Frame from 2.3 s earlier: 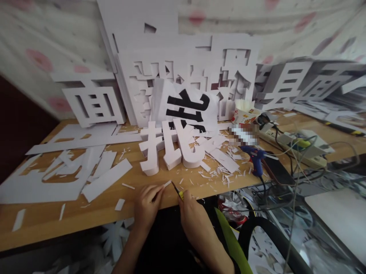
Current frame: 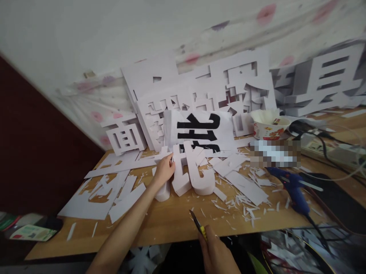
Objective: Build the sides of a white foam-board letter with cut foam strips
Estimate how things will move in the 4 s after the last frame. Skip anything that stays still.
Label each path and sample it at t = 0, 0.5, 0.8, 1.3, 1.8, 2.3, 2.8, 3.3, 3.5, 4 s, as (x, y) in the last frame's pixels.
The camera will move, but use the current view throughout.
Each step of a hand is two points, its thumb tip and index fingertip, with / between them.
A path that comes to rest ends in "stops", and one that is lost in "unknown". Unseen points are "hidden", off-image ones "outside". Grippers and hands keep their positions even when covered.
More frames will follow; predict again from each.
yellow utility knife: (202, 231) (201, 232) (203, 233) (207, 232) (204, 204) (184, 151) (179, 154) (175, 155) (173, 154) (171, 155)
right hand: (203, 236)/(198, 237) (202, 238)/(196, 239) (203, 239)/(198, 239) (205, 235)/(202, 238) (193, 196)/(201, 200) (175, 155)/(189, 156) (175, 157)/(184, 153) (172, 157)/(180, 153) (172, 156)/(179, 153) (171, 158)/(176, 154)

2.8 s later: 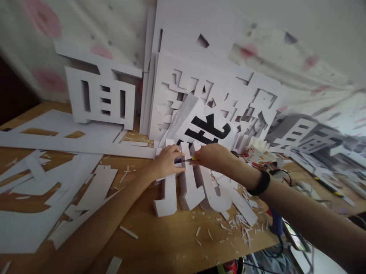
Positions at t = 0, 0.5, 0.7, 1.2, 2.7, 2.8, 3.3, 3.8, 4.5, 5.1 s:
yellow utility knife: (196, 160) (191, 159) (190, 158) (187, 158) (198, 163) (198, 164) (197, 166) (213, 234) (203, 257) (200, 256)
small white foam strip: (183, 161) (184, 163) (183, 162) (183, 163) (186, 164) (185, 164) (186, 164) (205, 238) (190, 256) (190, 256)
left hand: (185, 169)/(186, 158) (182, 170)/(186, 159) (183, 169)/(187, 159) (183, 169)/(185, 161) (183, 170)/(189, 162) (184, 171)/(190, 161) (187, 173)/(191, 163) (202, 254)/(210, 238) outside/(199, 251) (189, 273)/(199, 250)
right hand: (192, 163)/(201, 160) (189, 162)/(199, 159) (189, 161)/(199, 159) (188, 163)/(195, 160) (194, 166)/(202, 166) (193, 167)/(202, 166) (194, 168)/(201, 167) (210, 239)/(217, 230) (201, 263)/(206, 255) (202, 259)/(205, 254)

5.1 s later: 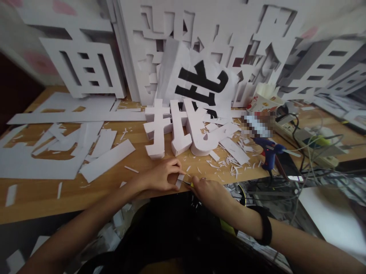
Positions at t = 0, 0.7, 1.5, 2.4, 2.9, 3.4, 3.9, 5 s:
yellow utility knife: (192, 184) (192, 185) (193, 186) (195, 188) (196, 188) (203, 188) (200, 188) (195, 186)
left hand: (178, 191)/(187, 178) (180, 190)/(185, 178) (181, 190)/(186, 178) (180, 189)/(187, 177) (180, 191)/(187, 178) (184, 192)/(190, 171) (180, 183)/(182, 185) (179, 182)/(180, 187)
right hand: (192, 185)/(196, 184) (195, 185)/(196, 186) (193, 188)/(197, 188) (195, 190)/(199, 191) (195, 191)/(200, 191) (200, 190)/(206, 191) (199, 190)/(204, 192) (192, 186)/(197, 190)

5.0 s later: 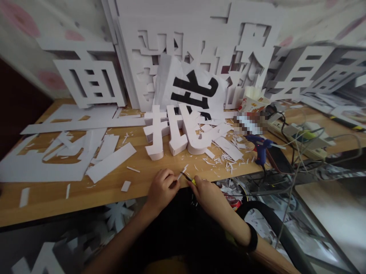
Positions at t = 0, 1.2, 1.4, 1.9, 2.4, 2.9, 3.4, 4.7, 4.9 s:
yellow utility knife: (193, 182) (191, 182) (191, 182) (191, 182) (189, 180) (205, 179) (222, 166) (223, 154) (224, 154)
small white foam strip: (181, 174) (182, 172) (182, 172) (182, 171) (175, 173) (165, 170) (167, 169) (170, 120) (170, 121)
left hand: (177, 178)/(178, 183) (178, 177)/(179, 183) (178, 177)/(179, 183) (178, 177)/(179, 183) (174, 174)/(174, 178) (163, 172)/(163, 167) (166, 172)/(165, 167) (173, 124)/(170, 125) (172, 124)/(171, 122)
right hand: (190, 182)/(195, 186) (193, 182)/(196, 185) (192, 182)/(196, 186) (195, 183)/(195, 185) (190, 181)/(193, 182) (200, 181)/(203, 183) (220, 159)/(223, 153) (225, 148)/(225, 143) (225, 148)/(225, 143)

